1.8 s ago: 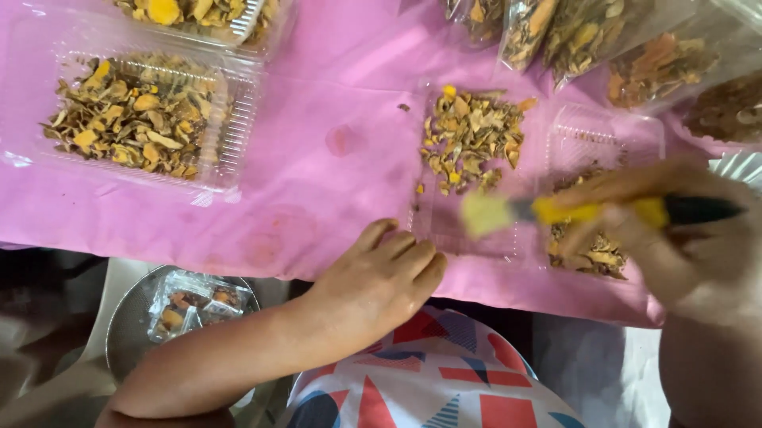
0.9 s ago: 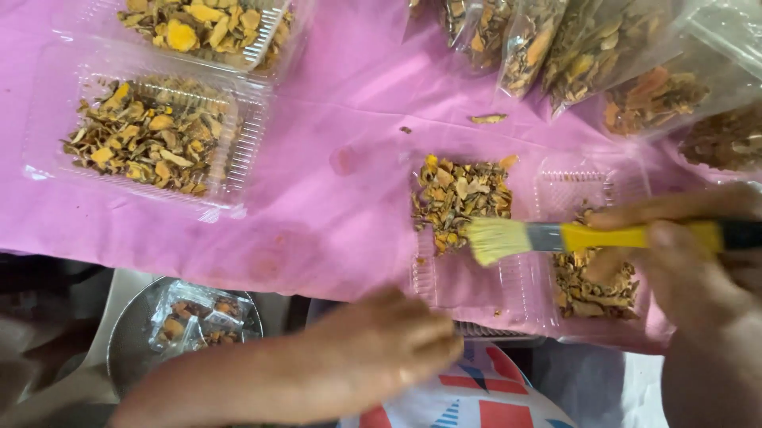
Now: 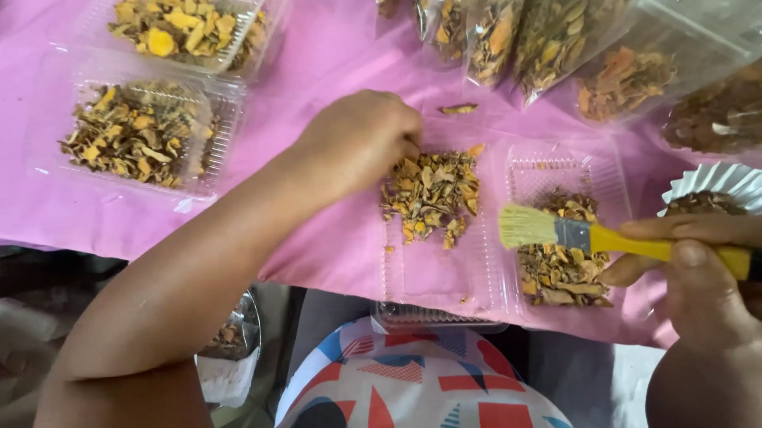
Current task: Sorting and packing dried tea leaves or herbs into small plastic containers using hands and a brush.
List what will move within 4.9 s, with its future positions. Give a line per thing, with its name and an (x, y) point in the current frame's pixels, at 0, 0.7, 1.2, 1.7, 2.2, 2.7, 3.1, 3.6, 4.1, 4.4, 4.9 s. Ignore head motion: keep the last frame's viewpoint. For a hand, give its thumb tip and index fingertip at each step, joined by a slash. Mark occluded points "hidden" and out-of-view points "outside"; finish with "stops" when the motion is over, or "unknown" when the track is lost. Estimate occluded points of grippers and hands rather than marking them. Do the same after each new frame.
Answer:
yellow-handled paintbrush: (619, 240) (640, 241) (621, 242) (538, 211) (469, 231) (533, 241) (552, 258) (448, 226) (549, 274) (588, 290) (516, 140)
open clear clamshell container: (498, 235) (498, 235) (498, 235) (508, 223) (502, 224) (497, 219) (479, 213) (432, 226) (437, 226) (443, 224) (443, 220)
left hand: (411, 147)/(409, 156) (463, 93)/(464, 114) (418, 128)/(423, 150) (367, 134)/(399, 133) (379, 142)/(386, 163) (370, 146)/(380, 166) (348, 152)/(360, 160) (274, 267)/(286, 271) (323, 162)/(385, 145) (371, 160)/(431, 147) (367, 238)/(392, 228)
right hand: (676, 243)/(624, 220) (697, 246)/(650, 230) (677, 243)/(633, 224) (539, 202)/(520, 195) (473, 209)/(456, 211) (541, 247)/(510, 238) (582, 262)/(565, 275) (461, 286)/(432, 266) (520, 316)/(525, 307) (581, 320)/(581, 313) (519, 168)/(513, 142)

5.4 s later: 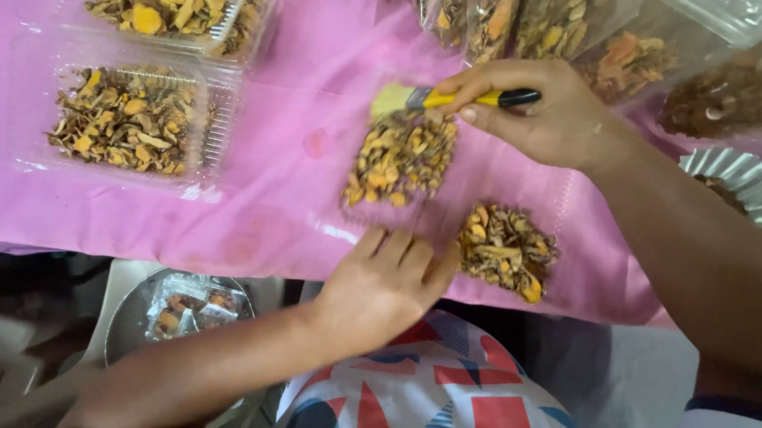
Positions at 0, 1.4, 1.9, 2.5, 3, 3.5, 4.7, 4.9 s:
yellow-handled paintbrush: (452, 99) (527, 182) (527, 182) (527, 182) (527, 182) (546, 188) hidden hidden
open clear clamshell container: (458, 190) (456, 134) (454, 141) stops
clear zip bag: hidden hidden hidden outside (430, 83) (424, 60) (532, 121) (528, 122)
left hand: (424, 266)/(448, 247) (411, 233)/(445, 201) (434, 235)/(461, 211) (540, 269)/(517, 104) (418, 107)/(432, 70) (407, 110)/(406, 25) (525, 148)/(568, 73) (537, 151)/(576, 70)

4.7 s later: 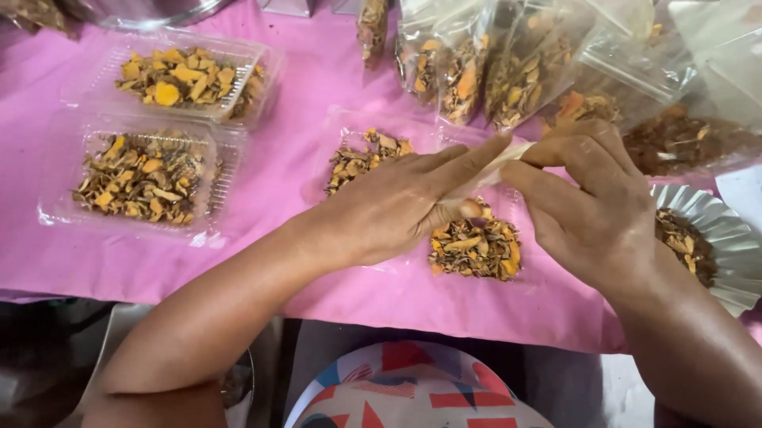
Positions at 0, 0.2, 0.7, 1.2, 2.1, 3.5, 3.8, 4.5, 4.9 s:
clear zip bag: (482, 176) (479, 178) (473, 201) (475, 205) (480, 159) (498, 204) (506, 190) (486, 223) (463, 213)
left hand: (472, 201)/(508, 137) (477, 205)/(514, 135) (485, 278)/(498, 122) (493, 278)/(502, 122) (531, 295)/(473, 209) (481, 287)/(489, 296) (541, 240)/(563, 199) (459, 223)/(488, 173) (459, 211)/(489, 171)
right hand: (525, 153)/(504, 168) (520, 149)/(504, 166) (497, 192)/(508, 195) (525, 194)/(506, 211) (502, 208)/(510, 215) (508, 226)/(521, 176) (554, 126)/(485, 105) (557, 136)/(495, 131) (477, 188)/(462, 172)

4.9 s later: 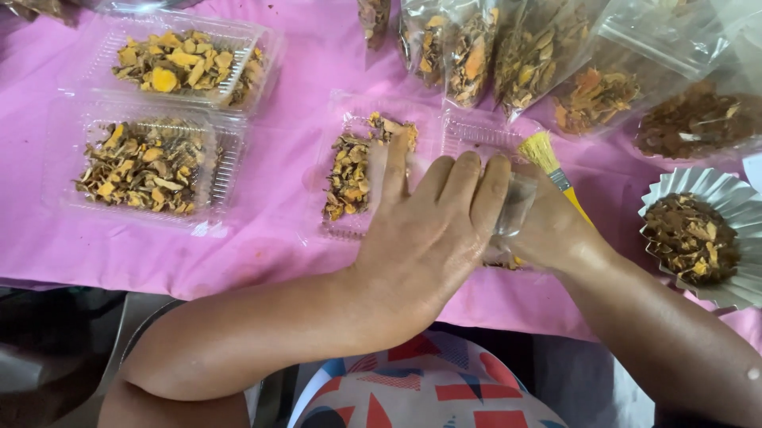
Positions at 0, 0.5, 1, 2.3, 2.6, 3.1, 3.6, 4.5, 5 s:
clear zip bag: (470, 202) (536, 197) (526, 172) (416, 204) (377, 166) (389, 153) (402, 140) (408, 141) (412, 142)
bunch of dried herb pieces: (476, 238) (476, 238) (476, 238) (476, 238) (476, 238) (473, 236) (472, 229) (489, 160) (466, 142)
left hand: (466, 199)/(499, 156) (463, 263)/(449, 86) (426, 186)/(421, 109) (470, 258)/(506, 139) (427, 224)/(466, 111) (448, 215)/(458, 105) (449, 202)/(463, 93) (453, 201)/(452, 87) (472, 189)/(437, 65)
right hand: (486, 175)/(470, 158) (536, 206)/(505, 179) (531, 178)/(502, 165) (456, 233)/(452, 171) (481, 238)/(466, 196) (475, 235)/(455, 206) (472, 217)/(455, 201) (495, 145)/(487, 128) (484, 159)/(483, 96)

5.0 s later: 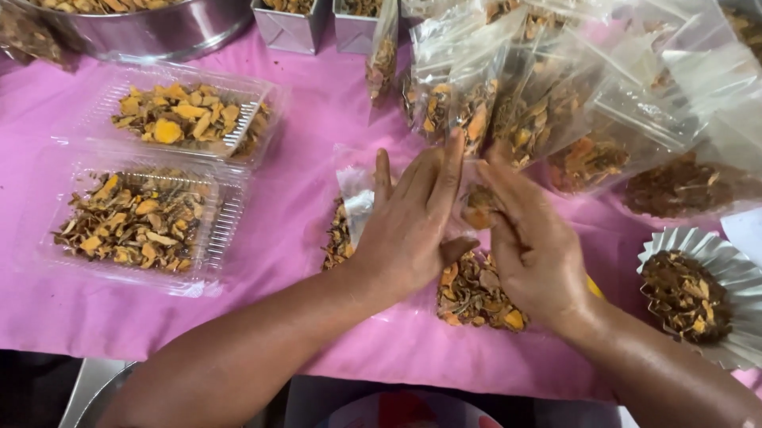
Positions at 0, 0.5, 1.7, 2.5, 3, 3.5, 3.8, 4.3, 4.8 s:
clear zip bag: (423, 204) (448, 202) (450, 213) (447, 202) (442, 200) (416, 203) (425, 214) (443, 222) (431, 165)
bunch of dried herb pieces: (480, 208) (489, 216) (484, 292) (484, 292) (479, 290) (509, 224) (497, 223) (489, 285) (489, 285)
left hand: (479, 249)/(455, 137) (509, 264)/(456, 136) (471, 260)/(475, 162) (455, 249)/(462, 141) (448, 248)/(464, 147) (398, 225)/(451, 148) (422, 236)/(466, 157) (461, 273)/(487, 175) (491, 218)/(406, 94)
right hand: (495, 222)/(495, 165) (506, 251)/(503, 223) (508, 266)/(493, 244) (513, 262)/(497, 237) (477, 274)/(456, 265) (529, 220)/(514, 201) (521, 214)/(492, 204) (534, 225)/(535, 187) (525, 227)/(515, 201)

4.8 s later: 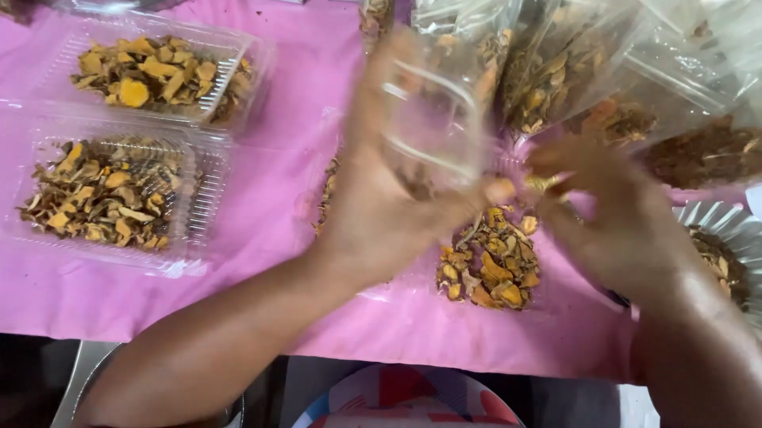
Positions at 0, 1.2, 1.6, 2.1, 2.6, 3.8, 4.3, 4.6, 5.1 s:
clear zip bag: (431, 131) (424, 181) (426, 180) (463, 182) (482, 195) (432, 156) (408, 165) (404, 168) (410, 174)
bunch of dried herb pieces: (488, 262) (518, 188) (512, 177) (522, 198) (482, 273) (472, 260) (465, 260) (473, 238) (493, 183)
left hand: (501, 194)/(402, 43) (420, 196)/(470, 118) (424, 198)/(470, 116) (467, 226)/(475, 116) (505, 245)/(492, 120) (441, 196)/(465, 84) (405, 179)/(458, 102) (406, 177)/(454, 104) (415, 191)/(467, 117)
right hand: (536, 201)/(526, 172) (522, 176)/(525, 170) (509, 196)/(517, 146) (550, 187)/(546, 165) (542, 239)/(523, 214) (483, 274)/(439, 235) (470, 266)/(441, 232) (469, 238)/(455, 229) (494, 188)/(492, 176)

